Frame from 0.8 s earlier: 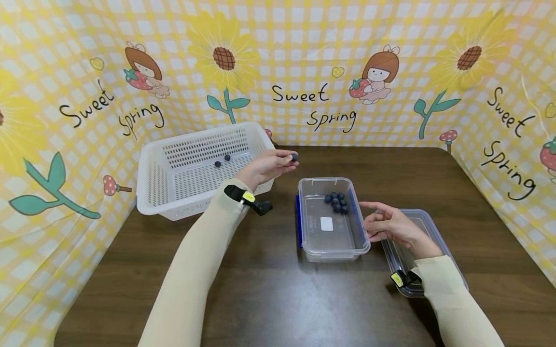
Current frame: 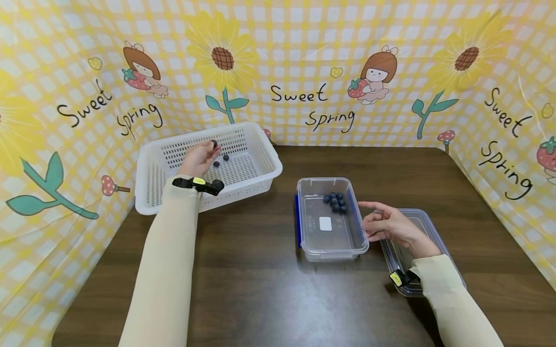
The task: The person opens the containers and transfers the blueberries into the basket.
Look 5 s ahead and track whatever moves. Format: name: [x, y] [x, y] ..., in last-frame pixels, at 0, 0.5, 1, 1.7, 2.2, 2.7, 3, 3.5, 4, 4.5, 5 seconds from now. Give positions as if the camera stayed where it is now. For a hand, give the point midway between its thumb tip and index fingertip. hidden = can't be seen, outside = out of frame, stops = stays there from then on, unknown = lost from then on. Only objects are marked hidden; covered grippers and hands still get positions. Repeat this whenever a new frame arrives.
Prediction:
dark blueberry: [214, 144] [193, 147] [202, 167] stops
dark blueberry: hidden hidden hidden hidden hidden hidden hidden [344, 214] [345, 224] [348, 238] [348, 238]
left hand: [206, 143] [185, 145] [180, 148] [231, 136] [287, 148] [319, 175] [326, 192] [328, 207] [337, 210] [340, 211] [339, 205]

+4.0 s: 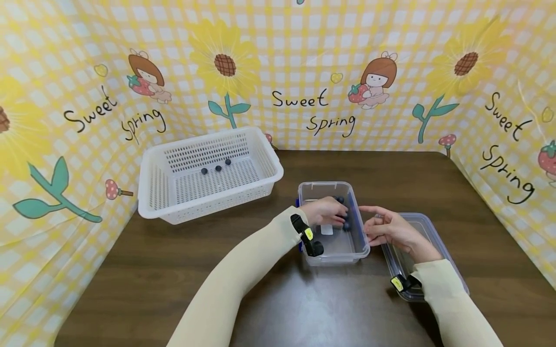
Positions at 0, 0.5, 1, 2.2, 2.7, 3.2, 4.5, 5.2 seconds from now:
dark blueberry: hidden hidden [349, 211] [298, 155] [260, 144] [228, 149] [249, 167] [249, 167]
dark blueberry: [346, 227] [349, 241] stops
left hand: [338, 214] [341, 214] [340, 209] [287, 154] [250, 143] [219, 147] [236, 141] [301, 166]

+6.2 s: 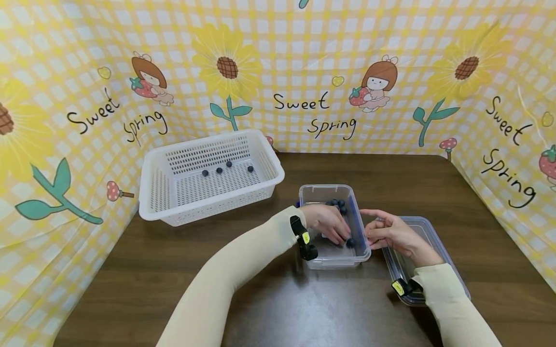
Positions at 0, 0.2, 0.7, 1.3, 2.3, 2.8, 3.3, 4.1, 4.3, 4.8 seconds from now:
dark blueberry: [350, 243] [350, 245] [349, 248] [348, 252] [320, 179] [271, 145] [231, 149] [247, 175] stops
left hand: [339, 235] [341, 239] [346, 249] [344, 248] [310, 171] [261, 140] [222, 144] [219, 146] [232, 141] [283, 148]

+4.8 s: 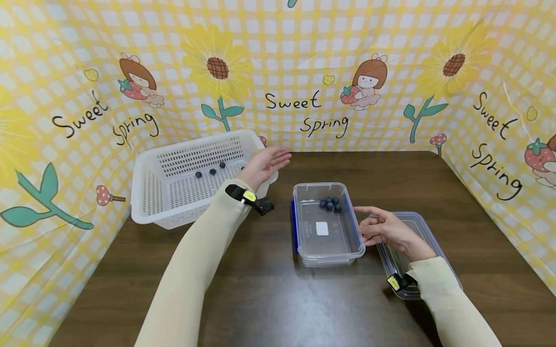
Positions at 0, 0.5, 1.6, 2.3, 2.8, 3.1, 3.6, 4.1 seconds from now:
dark blueberry: hidden hidden hidden [344, 219] [340, 198] [332, 180] [303, 152] [266, 137]
left hand: [276, 148] [313, 179] [330, 205] [334, 219] [331, 196] [321, 178] [293, 152] [257, 136]

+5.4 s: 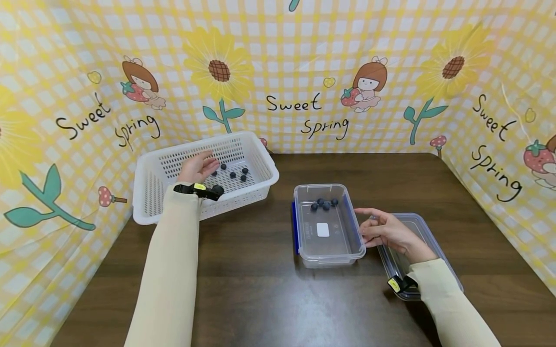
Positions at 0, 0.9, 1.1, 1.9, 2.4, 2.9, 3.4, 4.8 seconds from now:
dark blueberry: hidden hidden hidden hidden hidden [337, 217] [343, 219] [278, 146]
left hand: [202, 152] [273, 154] [287, 164] [313, 191] [320, 200] [329, 213] [335, 215] [269, 146]

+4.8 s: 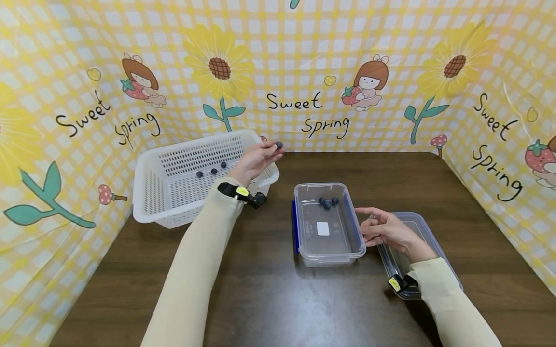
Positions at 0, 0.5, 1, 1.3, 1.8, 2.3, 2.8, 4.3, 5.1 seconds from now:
dark blueberry: [279, 145] [230, 143] [222, 151] [228, 171] stops
left hand: [269, 145] [221, 141] [212, 148] [213, 149] [238, 143] [275, 153] [308, 177] [336, 214] [333, 201]

